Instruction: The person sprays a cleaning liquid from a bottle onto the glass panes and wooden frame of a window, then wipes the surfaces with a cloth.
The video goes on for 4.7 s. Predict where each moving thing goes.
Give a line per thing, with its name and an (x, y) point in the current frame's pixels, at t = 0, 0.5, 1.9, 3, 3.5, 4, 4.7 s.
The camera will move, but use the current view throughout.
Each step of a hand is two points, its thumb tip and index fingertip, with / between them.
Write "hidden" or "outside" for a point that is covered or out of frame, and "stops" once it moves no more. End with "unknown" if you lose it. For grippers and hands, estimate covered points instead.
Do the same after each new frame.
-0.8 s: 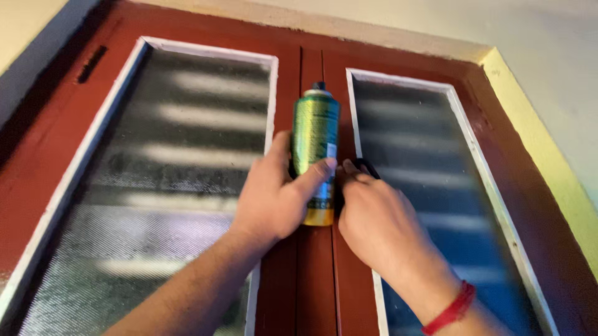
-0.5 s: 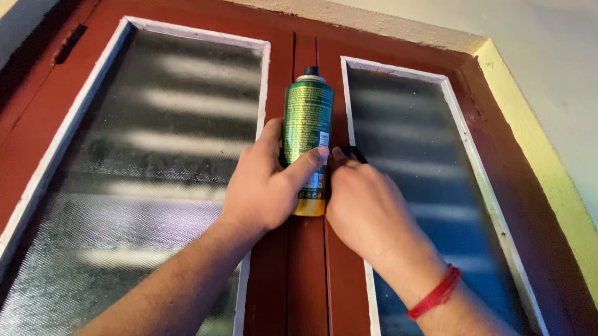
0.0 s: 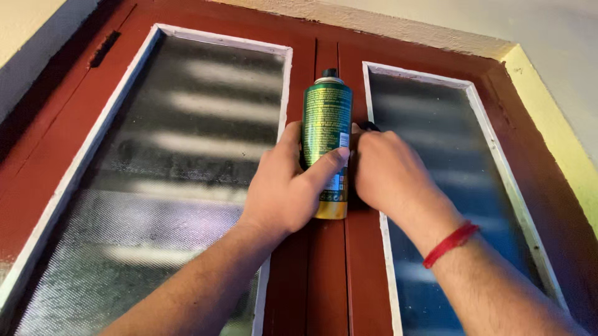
green and gold spray can: (327, 145) (319, 149) (317, 153) (313, 140) (317, 139) (318, 125) (326, 139)
black cloth: (368, 129) (363, 134) (367, 113) (352, 92) (350, 89) (363, 94) (369, 121)
left hand: (342, 152)/(318, 139) (330, 155)/(313, 140) (329, 152)/(309, 132) (328, 143)/(302, 124) (330, 143)/(305, 131) (332, 132)/(307, 116) (342, 139)/(297, 117)
right hand: (367, 162)/(362, 162) (355, 156)/(347, 145) (357, 145)/(347, 122) (344, 103)/(336, 99) (354, 81)/(355, 73) (354, 75)/(364, 66) (360, 99)/(366, 90)

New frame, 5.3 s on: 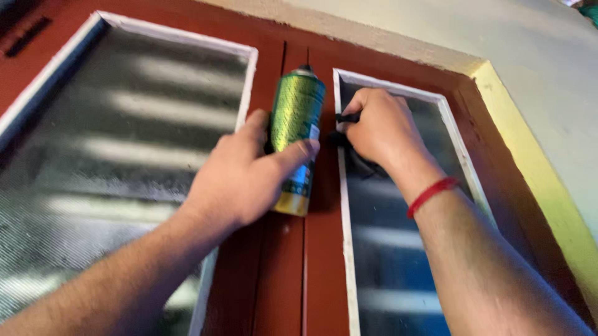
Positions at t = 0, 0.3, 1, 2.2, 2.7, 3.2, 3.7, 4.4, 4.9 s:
green and gold spray can: (296, 142) (289, 145) (299, 148) (298, 188) (289, 232) (327, 310) (307, 306) (293, 278) (281, 266)
black cloth: (353, 149) (361, 205) (370, 200) outside outside outside outside (437, 281) (380, 324)
left hand: (311, 145)/(263, 122) (308, 145)/(269, 141) (310, 155)/(277, 145) (314, 202)/(275, 184) (308, 253)/(261, 223) outside/(291, 285) (328, 335)/(286, 286) (319, 302)/(283, 256) (296, 277)/(275, 261)
right hand: (341, 126)/(350, 116) (338, 176)/(351, 164) (352, 168)/(361, 159) (374, 314)/(383, 293) (364, 300)/(374, 284) outside outside (438, 304)/(424, 288) outside/(385, 326)

